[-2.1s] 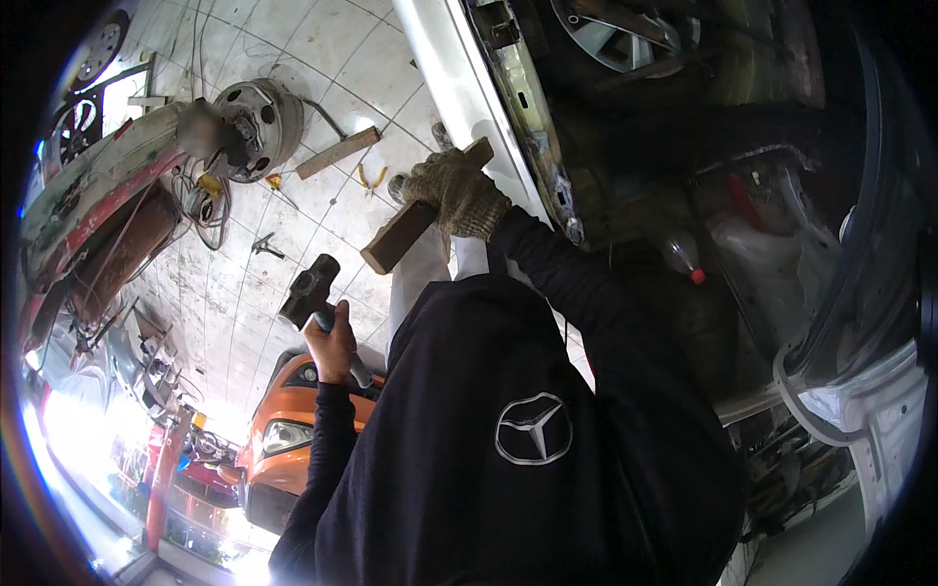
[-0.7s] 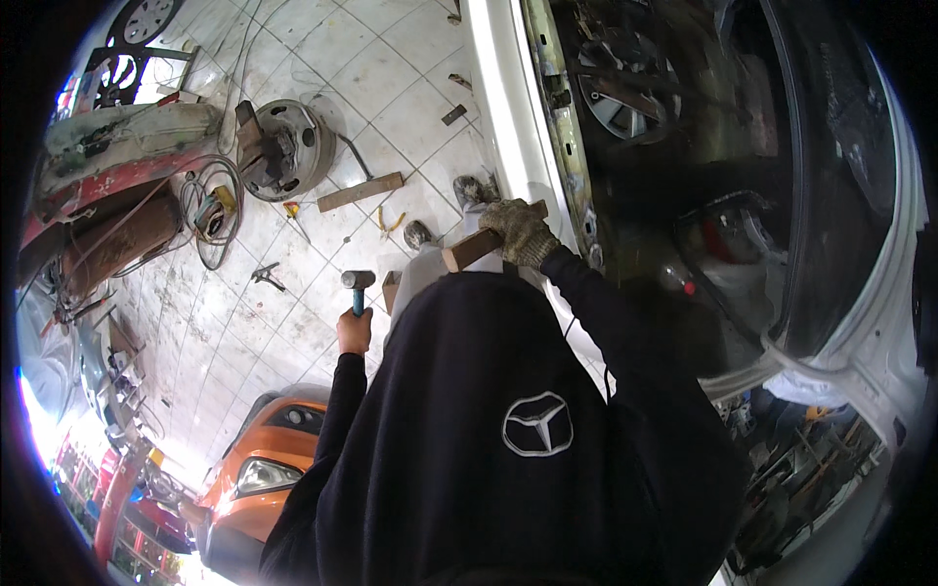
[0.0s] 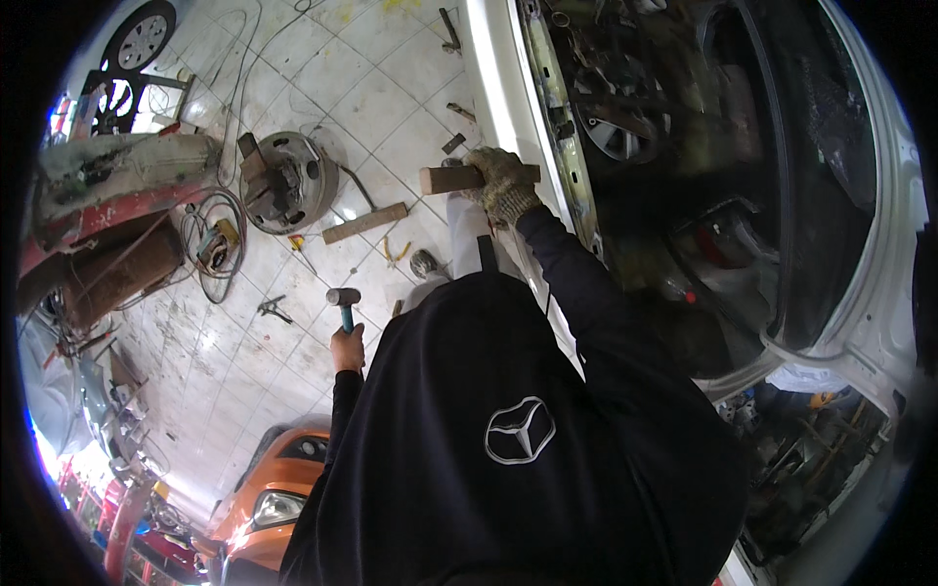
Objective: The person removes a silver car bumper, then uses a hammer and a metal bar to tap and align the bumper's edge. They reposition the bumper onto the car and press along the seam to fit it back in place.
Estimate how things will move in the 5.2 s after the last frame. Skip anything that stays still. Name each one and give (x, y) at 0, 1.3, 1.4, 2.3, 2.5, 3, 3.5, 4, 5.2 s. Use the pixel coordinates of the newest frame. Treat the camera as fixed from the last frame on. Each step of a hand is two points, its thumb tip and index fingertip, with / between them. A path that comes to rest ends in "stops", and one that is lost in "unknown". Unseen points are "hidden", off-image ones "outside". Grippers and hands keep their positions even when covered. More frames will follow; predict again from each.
sledgehammer with teal handle: (344, 308) (358, 102) (358, 95) (357, 97) (342, 112) (386, 122) (311, 125) (342, 194) (310, 220)
long wooden block: (476, 177) (433, 100) (433, 99) (445, 97) (434, 124) (440, 119) (454, 116) (466, 153) (348, 204)
left hand: (360, 326)/(358, 340) (399, 96)/(392, 111) (400, 87)/(395, 102) (395, 93)/(391, 107) (382, 105)/(379, 119) (404, 111)/(402, 125) (378, 104)/(376, 120) (361, 200)/(360, 222) (319, 226)/(321, 224)
right hand: (463, 184)/(468, 170) (461, 60)/(460, 49) (459, 59)/(460, 47) (464, 53)/(466, 46) (455, 83)/(455, 67) (463, 80)/(462, 69) (470, 76)/(469, 63) (460, 120)/(459, 106) (384, 252)/(388, 227)

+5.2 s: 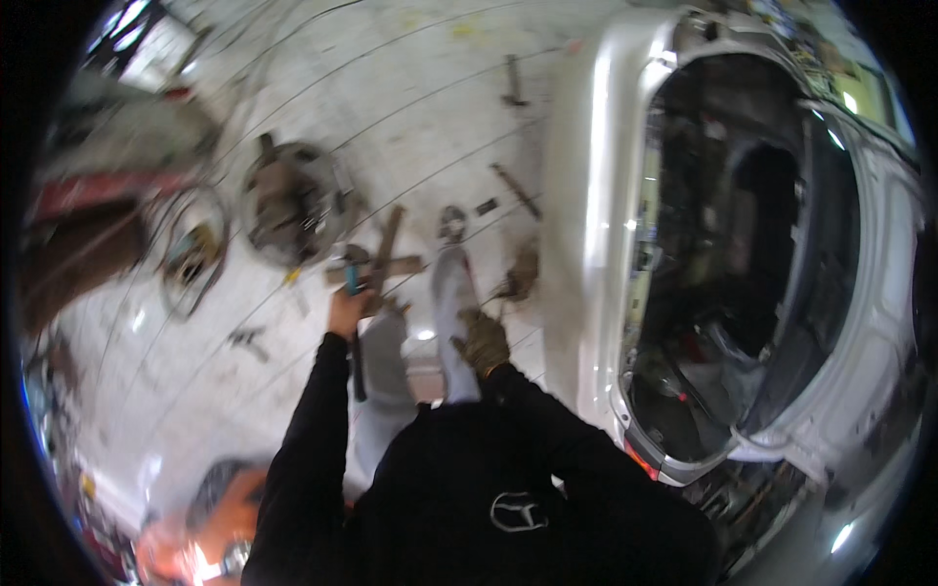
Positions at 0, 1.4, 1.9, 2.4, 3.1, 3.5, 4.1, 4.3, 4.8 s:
sledgehammer with teal handle: (352, 275) (411, 88) (411, 88) (411, 88) hidden hidden hidden hidden hidden
long wooden block: (384, 256) (408, 97) (408, 97) (408, 97) (408, 97) (408, 97) hidden hidden hidden
short brown wooden block: (654, 243) (654, 243) (654, 243) (654, 243) (654, 243) (654, 243) (654, 243) (673, 261) (701, 265)
left hand: (370, 290)/(367, 284) (503, 66)/(489, 59) (671, 25)/(669, 8) (651, 25)/(641, 7) (455, 81)/(434, 75) (639, 161)/(629, 159) (647, 197)/(643, 198) (645, 192)/(644, 192) (656, 212)/(642, 205)
right hand: (453, 341)/(460, 314) (568, 148)/(577, 147) (645, 75)/(658, 89) (643, 78)/(662, 92) (641, 297)/(641, 307) (653, 248)/(647, 253) (654, 238)/(644, 246) (654, 253)/(649, 257) (641, 220)/(642, 220)

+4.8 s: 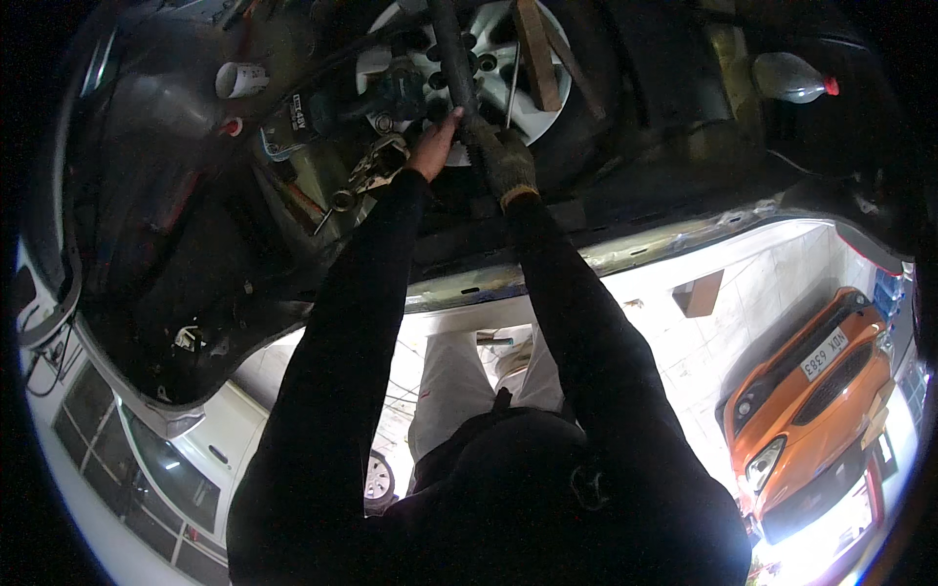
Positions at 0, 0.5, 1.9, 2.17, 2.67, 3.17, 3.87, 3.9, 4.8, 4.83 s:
dark pipe screw jack: (459, 81) (473, 80) (465, 91) (480, 128) (482, 131) (483, 121) (475, 128) (479, 126) (476, 122) (501, 117)
left hand: (456, 112)/(454, 113) (460, 130)/(473, 104) (449, 113)/(479, 131) (480, 127)/(480, 122) (459, 129)/(471, 123) (503, 143)/(483, 144) (482, 133)/(483, 129) (488, 142)/(478, 133) (476, 123)/(488, 121) (487, 122)/(495, 121)
right hand: (484, 140)/(482, 125) (483, 128)/(486, 107) (466, 143)/(476, 110) (502, 136)/(495, 109) (479, 125)/(486, 114) (487, 121)/(500, 117) (479, 132)/(486, 124) (480, 133)/(490, 126) (523, 130)/(524, 120) (530, 130)/(531, 122)

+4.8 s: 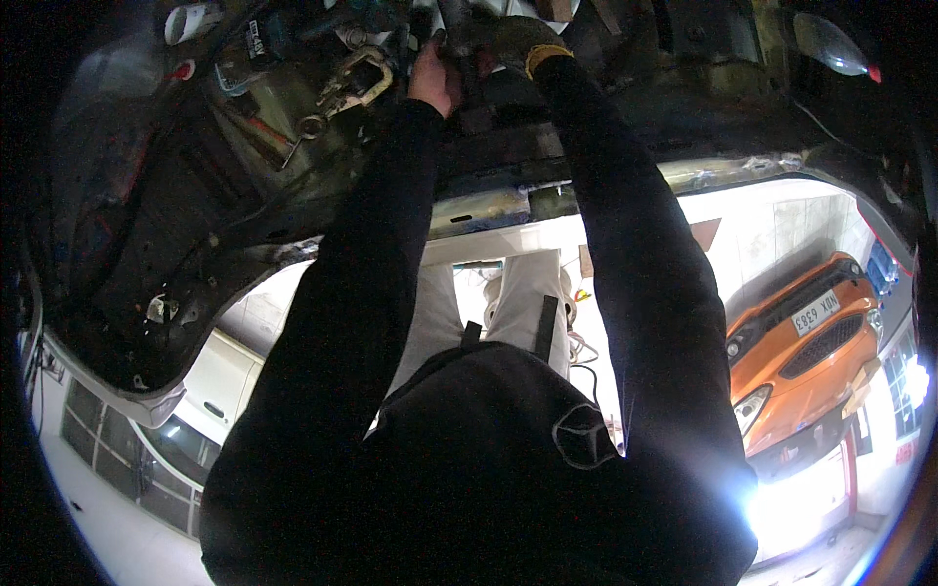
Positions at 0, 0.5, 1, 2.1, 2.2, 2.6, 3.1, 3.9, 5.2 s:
dark pipe screw jack: (459, 32) outside (424, 3) outside outside outside outside hidden hidden
left hand: (443, 39)/(453, 37) (421, 90)/(405, 82) (447, 73)/(457, 67) (466, 70)/(468, 78) (476, 69)/(477, 73) (458, 67)/(469, 65) (461, 52)/(482, 49) outside (355, 41)/(344, 19)
right hand: (493, 43)/(493, 35) (407, 54)/(415, 22) (447, 38)/(430, 25) (436, 17)/(447, 3) (466, 19)/(472, 3) (449, 88)/(441, 58) (469, 134)/(449, 86) outside (639, 25)/(530, 13)

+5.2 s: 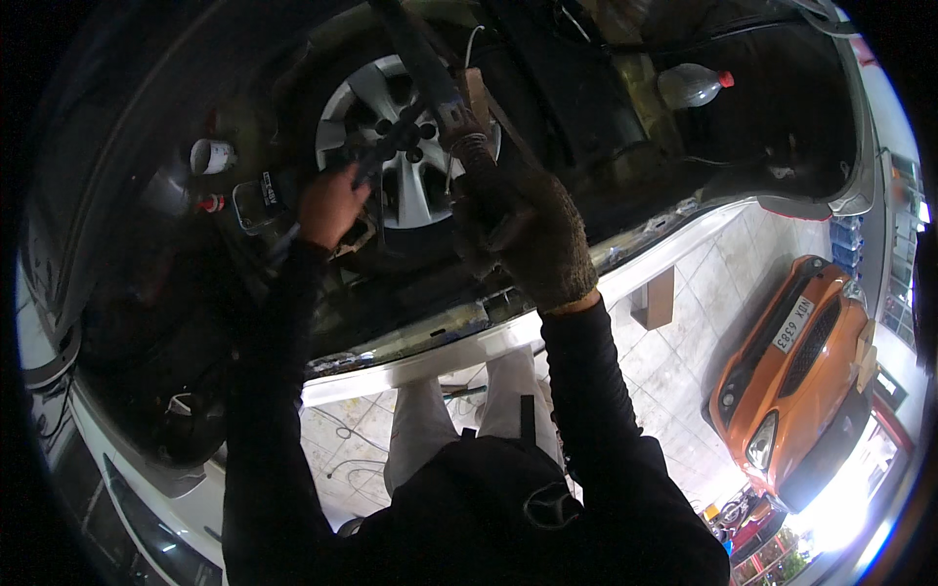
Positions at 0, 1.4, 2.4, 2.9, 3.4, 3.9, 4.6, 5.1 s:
dark pipe screw jack: (440, 91) (386, 143) stops
long black bar: (381, 151) (467, 192) (429, 128) (454, 133) (446, 191) (452, 176) (438, 193) (428, 205)
silver lug wrench: (471, 50) (471, 50) (471, 50) (555, 88) (550, 126) (528, 124) (493, 103) (405, 93)
short brown wooden block: (475, 100) (475, 100) (475, 100) (518, 132) (507, 164) (517, 153) stops
black rectangular panel: (579, 95) (579, 95) (571, 95) (603, 90) (594, 93) (608, 99) (591, 104) (605, 100)
left hand: (365, 184)/(356, 164) (413, 309)/(406, 283) (441, 144)/(427, 122) (478, 149)/(464, 125) (455, 226)/(436, 202) (476, 177)/(454, 144) (493, 126)/(490, 123) (413, 43)/(410, 58)
right hand: (532, 175)/(475, 179) (398, 225)/(410, 222) (570, 161)/(572, 153) (590, 142)/(592, 131) (572, 160)/(581, 137) (578, 162)/(588, 131) (573, 156)/(585, 135) (591, 153)/(602, 133)

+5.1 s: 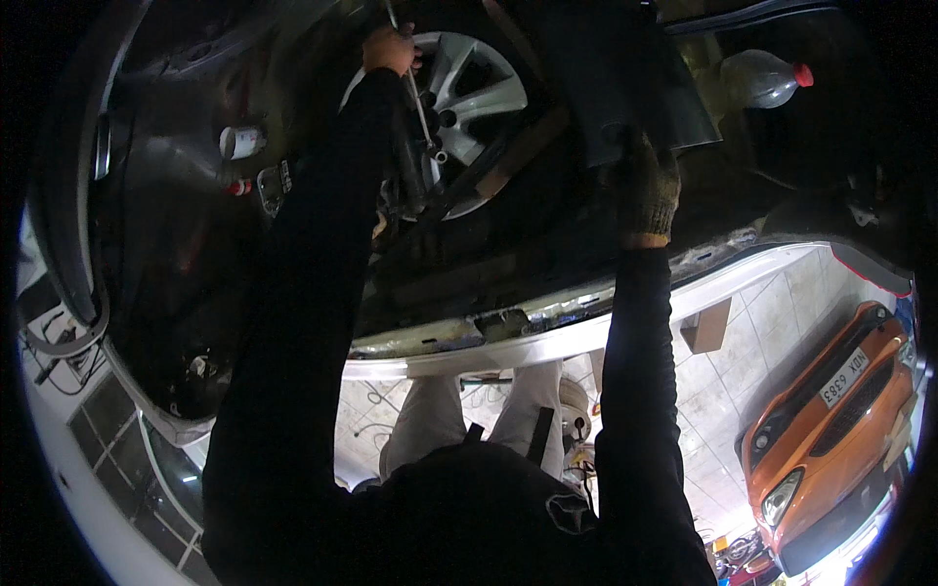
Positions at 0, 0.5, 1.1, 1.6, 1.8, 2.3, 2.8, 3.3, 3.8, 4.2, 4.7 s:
long black bar: (466, 182) (466, 182) (466, 182) (466, 182) (466, 182) (466, 182) (466, 182) (466, 182) (466, 182) (466, 182) (481, 114)
silver lug wrench: (410, 81) (416, 68) (427, 80) (436, 89) stops
flat rusty metal bar: (511, 35) (511, 35) (459, 67) (263, 236) (249, 272) (275, 360) (424, 395) (394, 299) hidden hidden hidden
black rectangular panel: (633, 85) (616, 83) (627, 88) (598, 73) (601, 93) hidden hidden hidden (603, 50) (610, 61) (610, 66)
left hand: (414, 25)/(417, 41) (467, 48)/(443, 40) (399, 23)/(408, 18) (241, 153)/(251, 156) (223, 214)/(232, 214) (306, 376)/(308, 363) (434, 385)/(439, 387) (418, 294)/(416, 295) (461, 381)/(467, 374) (556, 153)/(550, 149) (495, 132)/(502, 147)
right hand: (621, 151)/(635, 127) (620, 134)/(619, 132) (607, 156)/(618, 130) (614, 154)/(611, 126) (622, 154)/(618, 126) (604, 143)/(622, 113) (654, 114)/(666, 86) (694, 130)/(698, 98) (620, 127)/(621, 104) (600, 144)/(612, 113) (602, 149)/(606, 115)

